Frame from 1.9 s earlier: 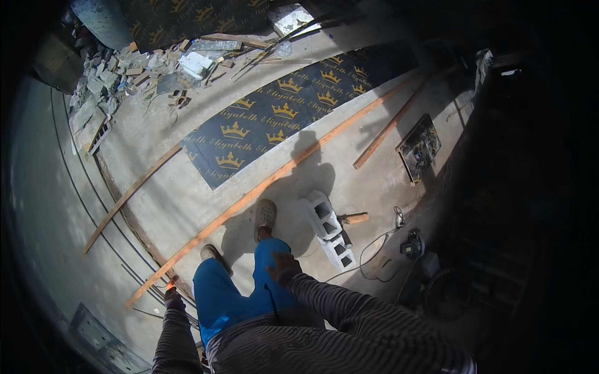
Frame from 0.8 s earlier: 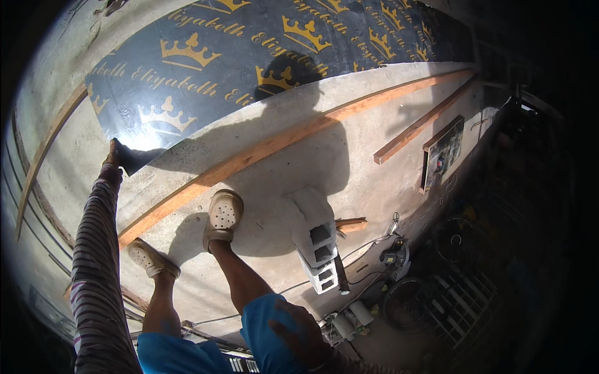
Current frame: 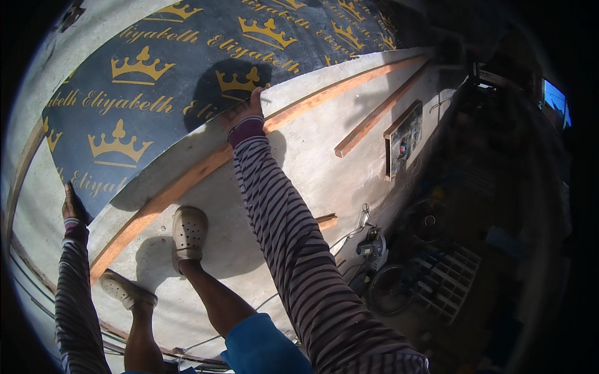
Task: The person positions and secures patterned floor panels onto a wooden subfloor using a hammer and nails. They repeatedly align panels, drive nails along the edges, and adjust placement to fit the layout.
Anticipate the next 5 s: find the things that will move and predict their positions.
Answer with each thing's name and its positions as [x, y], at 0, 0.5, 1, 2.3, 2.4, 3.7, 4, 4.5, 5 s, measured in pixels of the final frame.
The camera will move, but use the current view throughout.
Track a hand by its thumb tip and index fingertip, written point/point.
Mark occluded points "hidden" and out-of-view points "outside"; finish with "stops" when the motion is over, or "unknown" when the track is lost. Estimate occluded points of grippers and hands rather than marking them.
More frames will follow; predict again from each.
long black plywood panel with gold crown print: [225, 61] [242, 63] [216, 91] [247, 49] stops
left hand: [64, 181]/[77, 185] [65, 195]/[76, 195] [73, 201]/[84, 213] unknown
right hand: [252, 83]/[235, 85] [226, 99]/[225, 108] [222, 134]/[215, 138] [395, 315]/[388, 312] [396, 314]/[388, 311] [472, 207]/[467, 207] [470, 166]/[466, 166] [468, 109]/[466, 110] [472, 101]/[470, 101]

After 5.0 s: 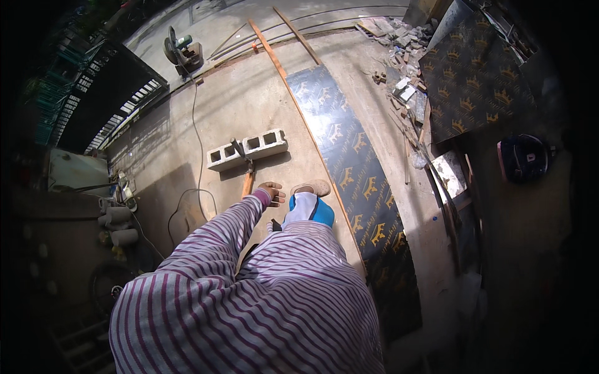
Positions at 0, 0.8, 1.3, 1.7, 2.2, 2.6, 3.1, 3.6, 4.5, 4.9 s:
claw hammer: [241, 154] [241, 154] [240, 154] [245, 157] [279, 167] [369, 277] [271, 323] [286, 340] outside outside
left hand: [276, 191]/[280, 187] [223, 156]/[217, 160] [232, 144]/[218, 150] [234, 156]/[225, 156] [263, 166]/[256, 156] [345, 267]/[348, 252] [385, 204]/[380, 195] [401, 275]/[397, 266] [409, 325]/[407, 322] [395, 366]/[390, 368]
right hand: [364, 314]/[363, 314] [322, 322]/[321, 323] [270, 320]/[263, 320] [253, 297]/[253, 298] [292, 273]/[287, 271] [377, 272]/[371, 266] [274, 318]/[272, 318] [279, 325]/[277, 323] outside outside

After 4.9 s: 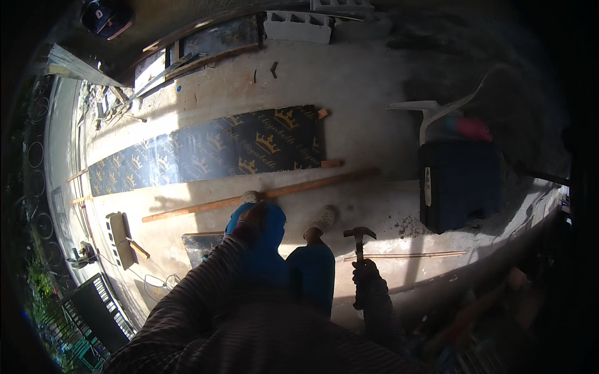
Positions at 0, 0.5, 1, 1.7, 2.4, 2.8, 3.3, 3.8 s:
long black plywood panel with gold crown print: [201, 152] [201, 152] [239, 143] [246, 147] [249, 147] [253, 149] [266, 154] [266, 154]
long orange wooden batten: [329, 164] [329, 164] [327, 163] [252, 174] [252, 174] [254, 174] hidden hidden
claw hammer: [359, 254] [364, 208] [349, 206] [349, 206] [349, 206] [349, 206] [349, 206] [366, 216]
left hand: [263, 199]/[265, 208] [270, 175]/[279, 181] [265, 163]/[268, 170] [265, 169]/[271, 174] [265, 168]/[267, 172] [266, 167]/[270, 172] [274, 182]/[275, 184] [292, 164]/[293, 164]
right hand: [356, 261]/[357, 264] [364, 226]/[366, 228] [341, 158]/[348, 163] [327, 155]/[329, 165] [320, 158]/[324, 161] [321, 158]/[325, 158] [343, 168]/[345, 169] [358, 224]/[361, 226]

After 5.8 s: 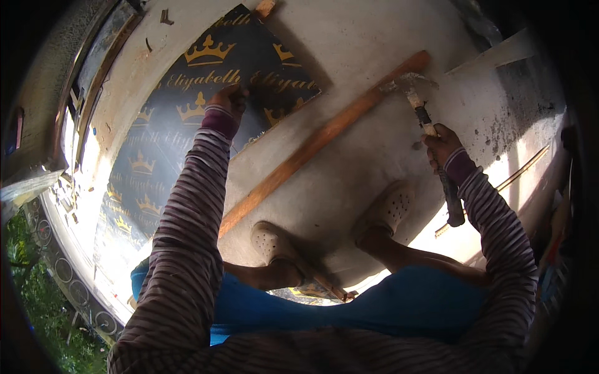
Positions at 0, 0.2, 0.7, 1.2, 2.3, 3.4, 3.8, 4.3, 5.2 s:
claw hammer: [426, 123] [421, 122] [348, 54] [364, 61] [367, 146] [368, 105] [344, 144] [325, 115] [347, 82]
left hand: [234, 85]/[236, 86] [237, 81]/[241, 82] [252, 108]/[251, 104] [252, 109]/[251, 104] [302, 87]/[302, 84] [292, 89]/[294, 87] [272, 130]/[264, 106] [271, 131]/[272, 108] [272, 131]/[273, 111]
right hand: [422, 135]/[426, 138] [418, 134]/[422, 135] [348, 68]/[348, 59] [378, 85]/[375, 68] [396, 165]/[395, 149] [387, 130]/[385, 111] [372, 145]/[364, 130] [349, 118]/[347, 107] [376, 118]/[378, 123]

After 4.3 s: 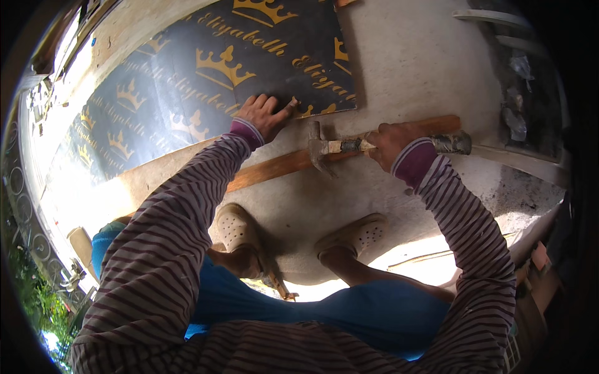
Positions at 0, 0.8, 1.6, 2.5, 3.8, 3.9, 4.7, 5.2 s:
claw hammer: [360, 146] [403, 132] [362, 138] [389, 122] [397, 118] [407, 127] [430, 177] [484, 318]
left hand: [283, 122]/[295, 101] [284, 123]/[295, 104] [281, 119]/[289, 94] [281, 118]/[293, 101] [284, 127]/[295, 108] [284, 125]/[295, 106] [225, 134]/[231, 124] outside
right hand: [373, 153]/[374, 140] [401, 170]/[398, 173] [382, 145]/[382, 134] [396, 154]/[395, 157] [400, 146]/[397, 135] [398, 154]/[395, 139] [438, 198]/[440, 212] [485, 326]/[485, 334]

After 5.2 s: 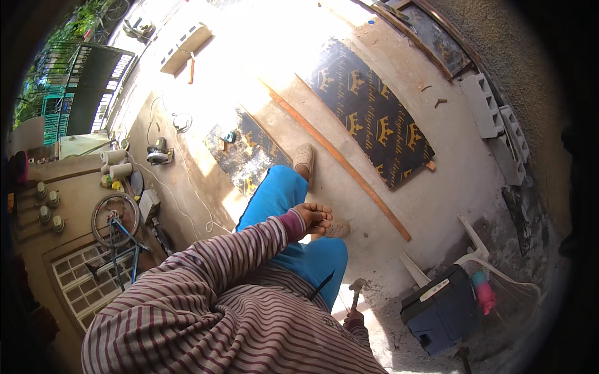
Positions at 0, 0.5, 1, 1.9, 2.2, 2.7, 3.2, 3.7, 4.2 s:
claw hammer: [356, 297] [393, 252] [380, 191] [331, 148] [315, 135] [241, 110] [240, 72] [221, 35] [225, 34]
left hand: [324, 214]/[329, 211] [295, 159]/[301, 155] [212, 109]/[214, 109] [170, 51]/[170, 56] [165, 69]/[168, 67] [168, 49]/[169, 51] [150, 53]/[150, 55] [220, 10]/[224, 6] [241, 18]/[248, 12]
right hand: [353, 302]/[347, 312] [386, 263]/[382, 275] [376, 221]/[388, 228] [313, 151]/[329, 156] [307, 152]/[322, 156] [220, 120]/[225, 125] [219, 85]/[236, 83] [218, 40]/[227, 37] [228, 37]/[232, 36]

